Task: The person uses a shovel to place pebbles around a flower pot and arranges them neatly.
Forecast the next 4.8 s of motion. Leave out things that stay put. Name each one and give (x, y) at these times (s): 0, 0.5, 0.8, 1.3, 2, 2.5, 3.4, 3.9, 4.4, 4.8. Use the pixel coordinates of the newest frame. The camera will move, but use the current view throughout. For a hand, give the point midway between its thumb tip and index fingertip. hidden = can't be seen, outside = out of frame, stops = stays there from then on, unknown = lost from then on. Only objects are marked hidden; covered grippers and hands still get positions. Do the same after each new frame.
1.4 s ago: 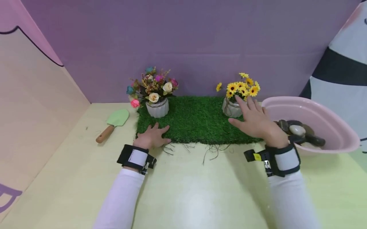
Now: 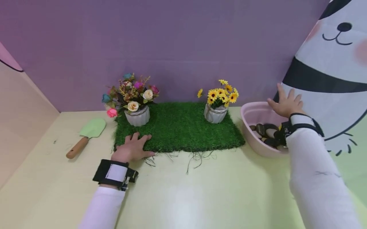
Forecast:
pink plastic basin of pebbles: (278, 130) (278, 130) (278, 128) (278, 130) (280, 135) (282, 136) (280, 140) (280, 145) (280, 149) (280, 153)
right hand: (274, 91) (267, 102) (265, 106) (267, 109) (272, 113) (274, 115) (270, 120) (270, 120) unknown

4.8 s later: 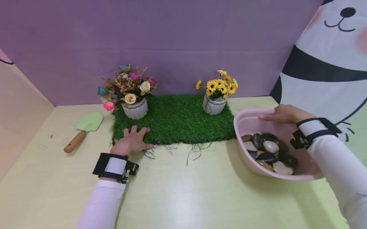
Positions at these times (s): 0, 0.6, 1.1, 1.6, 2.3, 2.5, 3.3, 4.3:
pink plastic basin of pebbles: (279, 144) (277, 147) (274, 149) (266, 151) (252, 152) (247, 152) (234, 151) (217, 154)
right hand: (269, 116) (262, 119) (260, 121) (252, 123) (243, 125) (239, 125) (230, 123) (215, 125)

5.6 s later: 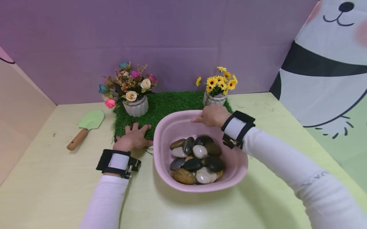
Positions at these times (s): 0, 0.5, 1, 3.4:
pink plastic basin of pebbles: (200, 151) (195, 151) (190, 150) (190, 150)
left hand: (154, 133) (154, 133) (151, 132) (130, 118)
right hand: (201, 122) (197, 122) (193, 121) (225, 129)

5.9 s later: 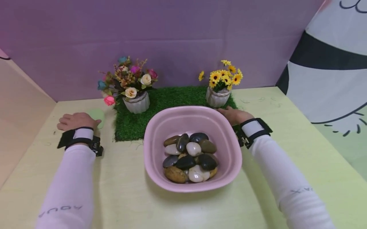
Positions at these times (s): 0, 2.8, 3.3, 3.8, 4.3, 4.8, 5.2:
green trowel with wooden handle: (92, 122) (141, 93) (159, 108) (172, 117) (174, 117) (176, 114) (179, 108)
left hand: (89, 119) (143, 89) (163, 107) (175, 116) (178, 116) (180, 114) (179, 100)

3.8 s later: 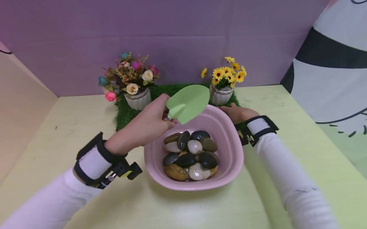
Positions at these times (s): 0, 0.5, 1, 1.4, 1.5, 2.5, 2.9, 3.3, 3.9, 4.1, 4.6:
green trowel with wooden handle: (174, 114) (176, 115) (178, 112) (181, 106) (182, 106) (183, 112) (179, 110) (180, 111) (192, 115) (193, 115) (197, 110)
left hand: (177, 114) (179, 114) (181, 112) (181, 98) (181, 95) (181, 92) (176, 96) (174, 100) (162, 121) (160, 123) (164, 126)
right hand: (220, 114) (221, 105) (213, 83) (189, 113) (185, 123) (185, 139) (189, 129) (197, 121) (210, 119) (211, 119) (213, 116)

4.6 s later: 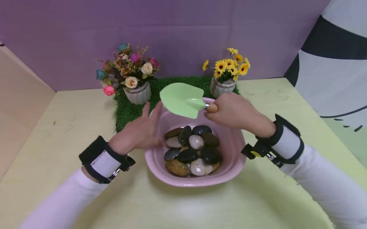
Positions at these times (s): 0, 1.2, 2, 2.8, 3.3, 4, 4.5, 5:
green trowel with wooden handle: (199, 105) (214, 101) (215, 103) (208, 109) (209, 113) (207, 115) (202, 116) (199, 116)
left hand: (164, 122) (167, 116) (164, 114) (165, 113) (165, 112) (167, 112) stops
right hand: (216, 111) (226, 109) (222, 100) (219, 101) (222, 110) (217, 113) (211, 115) (208, 112)

